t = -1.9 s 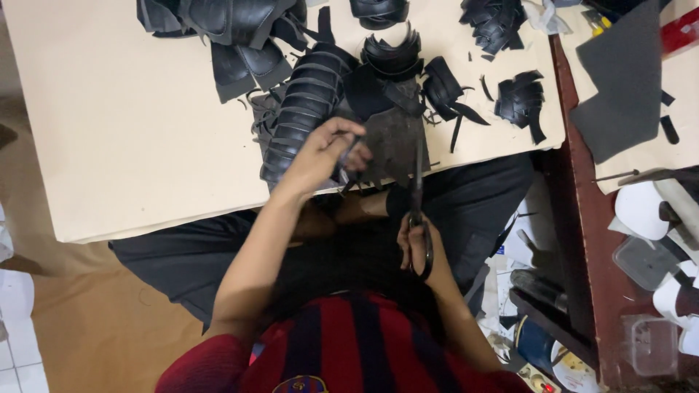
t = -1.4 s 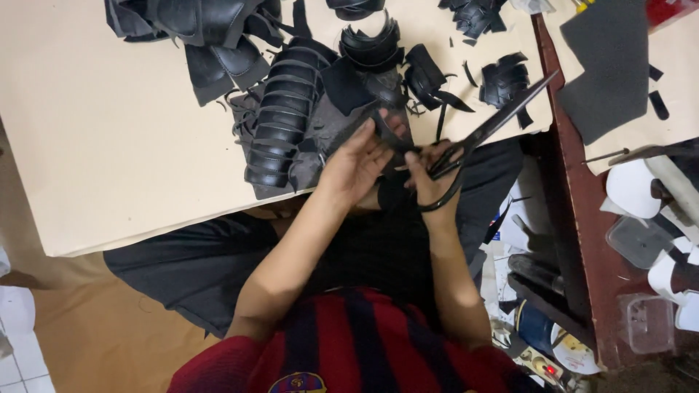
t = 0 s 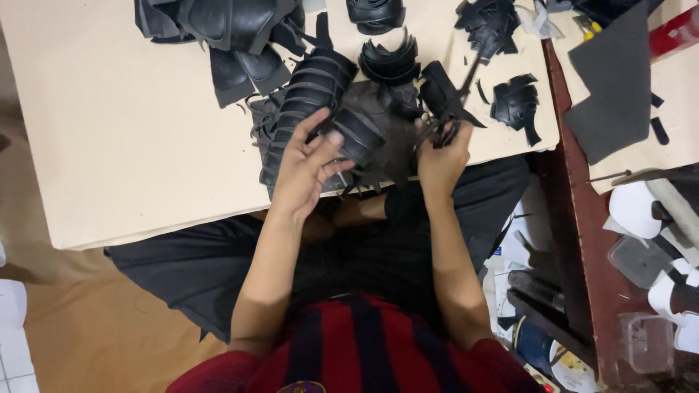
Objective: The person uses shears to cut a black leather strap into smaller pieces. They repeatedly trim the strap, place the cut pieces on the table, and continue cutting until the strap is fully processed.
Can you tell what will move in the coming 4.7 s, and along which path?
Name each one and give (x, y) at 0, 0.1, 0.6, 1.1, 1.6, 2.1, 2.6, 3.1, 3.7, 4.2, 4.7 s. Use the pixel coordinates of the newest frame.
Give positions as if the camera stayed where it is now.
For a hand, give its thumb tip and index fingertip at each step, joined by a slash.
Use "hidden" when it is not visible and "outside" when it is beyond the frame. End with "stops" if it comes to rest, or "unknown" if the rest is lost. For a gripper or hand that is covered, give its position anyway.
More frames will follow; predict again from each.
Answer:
large black shears: (462, 96) (463, 118) (461, 153) (387, 229) (389, 224) (387, 219) (387, 226) (388, 227) (387, 224) (386, 208) (381, 168)
stitched black leather strap: (355, 133) (358, 139) (379, 156) (366, 130) (376, 153) (373, 153) (371, 161) (368, 164) (370, 173) (376, 175) (349, 130)
left hand: (334, 137)/(327, 116) (351, 151)/(337, 112) (368, 187)/(365, 154) (362, 166)/(352, 126) (370, 185)/(369, 149) (370, 185)/(368, 148) (371, 185)/(364, 144) (368, 182)/(360, 149) (375, 183)/(367, 157) (378, 179)/(371, 153) (345, 135)/(338, 109)
right hand: (422, 122)/(447, 130) (423, 137)/(444, 144) (396, 181)/(417, 174) (385, 269)/(368, 244) (411, 266)/(371, 238) (407, 273)/(372, 243) (414, 271)/(368, 236) (405, 258)/(374, 255) (418, 257)/(363, 241) (411, 236)/(364, 241) (373, 185)/(368, 196)

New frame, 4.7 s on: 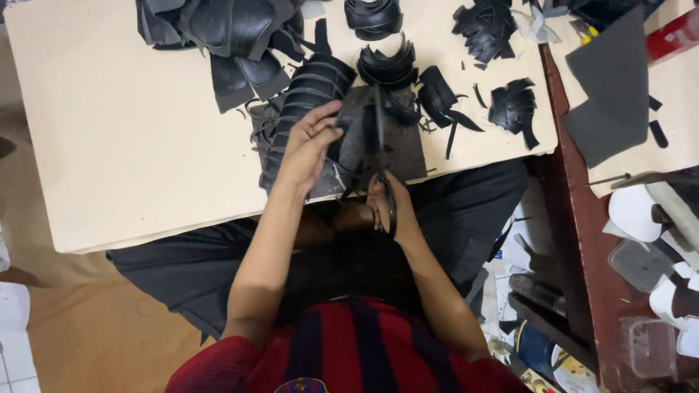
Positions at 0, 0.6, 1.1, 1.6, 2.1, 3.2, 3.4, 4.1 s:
large black shears: (382, 164) (383, 212) (385, 210) (394, 196) (432, 154) (379, 220) stops
stitched black leather strap: (349, 126) (347, 163) (351, 167) (339, 146) (362, 161) (355, 153) (353, 155) (355, 161)
left hand: (346, 131)/(339, 105) (365, 177)/(363, 177) (372, 181)/(368, 181) (348, 151)/(343, 139) (369, 185)/(357, 190) (365, 183)/(352, 142) (366, 186)/(353, 144) (363, 175)/(351, 137)
right hand: (374, 180)/(369, 192) (402, 254)/(371, 220) (406, 255)/(376, 237) (386, 224)/(389, 232) (381, 177)/(401, 175) (401, 265)/(360, 230) (405, 264)/(361, 241) (390, 265)/(367, 250)

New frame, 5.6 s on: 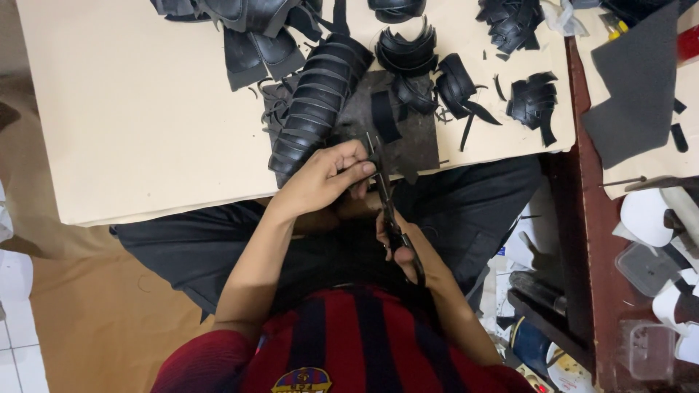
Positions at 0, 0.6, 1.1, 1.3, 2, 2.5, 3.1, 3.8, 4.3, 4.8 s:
large black shears: (387, 205) (387, 204) (461, 134) (489, 133) (466, 164) (488, 137) (543, 85) (478, 84) (511, 97) (498, 112)
stitched black leather strap: (365, 164) (362, 162) (398, 165) (407, 137) (407, 171) (435, 138) (492, 63) (462, 75) (467, 81) (462, 76)
left hand: (373, 170)/(370, 178) (373, 163)/(368, 174) (383, 183)/(399, 160) (365, 132)/(378, 123) (385, 162)/(385, 158) (392, 136)/(393, 122) (400, 133)/(389, 114) (382, 131)/(391, 118) (394, 142)/(394, 120) (382, 126)/(384, 120)
right hand: (403, 257)/(375, 226) (389, 242)/(382, 237) (407, 167)/(431, 160) (425, 151)/(450, 151) (419, 182)/(438, 180) (440, 151)/(463, 151) (503, 85)/(526, 89) (454, 112)/(480, 106) (476, 102)/(494, 105) (468, 127)/(486, 132)

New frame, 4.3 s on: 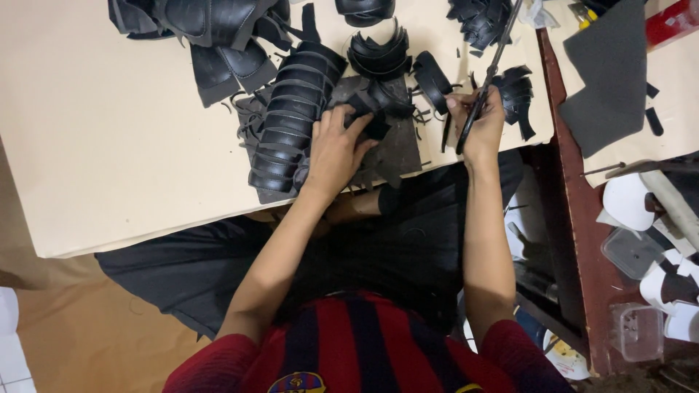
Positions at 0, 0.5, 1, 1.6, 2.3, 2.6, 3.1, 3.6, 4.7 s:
large black shears: (484, 90) (472, 105) (465, 108) (403, 206) (385, 224) (388, 224) (402, 211) (388, 199) (378, 209)
short curved black leather strap: (370, 118) (360, 112) (340, 131) (337, 166) (337, 188) (337, 187) (329, 165) (328, 147) (331, 161)
left hand: (372, 142)/(369, 120) (357, 128)/(358, 122) (348, 136)/(339, 114) (303, 126)/(353, 132) (361, 195)/(357, 201) (365, 195)/(361, 201) (351, 166)/(349, 177) (316, 138)/(322, 131) (351, 158)/(339, 146)
right hand: (449, 97)/(467, 99) (445, 122)/(462, 125) (449, 133)/(465, 138) (403, 227)/(383, 211) (408, 272)/(367, 225) (418, 270)/(369, 223) (404, 247)/(393, 231) (398, 238)/(369, 207) (393, 255)/(362, 189)

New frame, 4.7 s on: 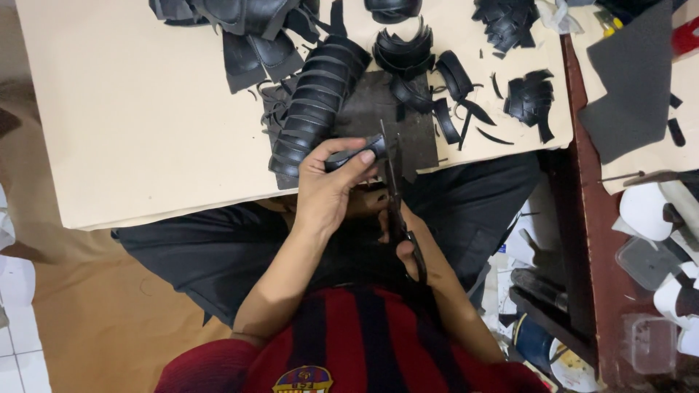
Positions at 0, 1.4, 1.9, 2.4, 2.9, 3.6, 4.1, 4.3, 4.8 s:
large black shears: (395, 205) (433, 169) (385, 210) (387, 214) (390, 212) (390, 216) (390, 215) (391, 210) (389, 207)
short curved black leather strap: (357, 153) (371, 171) (352, 131) (361, 138) (363, 137) (364, 154) (373, 165) (378, 171) (376, 173)
left hand: (373, 154)/(362, 142) (376, 183)/(357, 111) (358, 160)/(346, 126) (367, 168)/(356, 134) (374, 174)/(361, 137) (363, 157)/(356, 133) (377, 174)/(369, 147) (383, 182)/(375, 155) (373, 174)/(360, 145)
right hand: (409, 251)/(380, 187) (378, 204)/(390, 192) (393, 248)/(367, 219) (408, 257)/(365, 220) (430, 258)/(368, 224) (409, 258)/(379, 253) (413, 252)/(368, 237) (395, 238)/(361, 236) (384, 233)/(377, 243)

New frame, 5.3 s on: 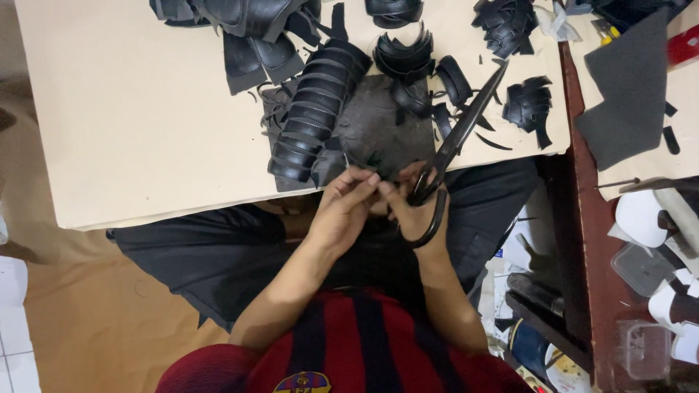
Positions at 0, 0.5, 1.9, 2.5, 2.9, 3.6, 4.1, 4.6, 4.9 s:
large black shears: (443, 158) (416, 181) (392, 217) (392, 214) (406, 183) (385, 195) (366, 185) (366, 181) (372, 190)
short curved black leather strap: (378, 175) (357, 133) (366, 149) (373, 158) (340, 132) (350, 126) (407, 120) (383, 128) (410, 148)
left hand: (373, 180)/(370, 180) (369, 160)/(360, 131) (373, 162)/(359, 118) (379, 171)/(365, 122) (327, 133)/(346, 111) (354, 144)/(351, 97) (393, 116)/(410, 109) (379, 126)/(382, 103) (408, 153)/(413, 126)
right hand: (381, 185)/(398, 174) (413, 212)/(393, 184) (400, 265)/(381, 257) (384, 242)/(384, 251) (404, 200)/(392, 211) (381, 213)/(385, 206) (368, 204)/(382, 197) stops

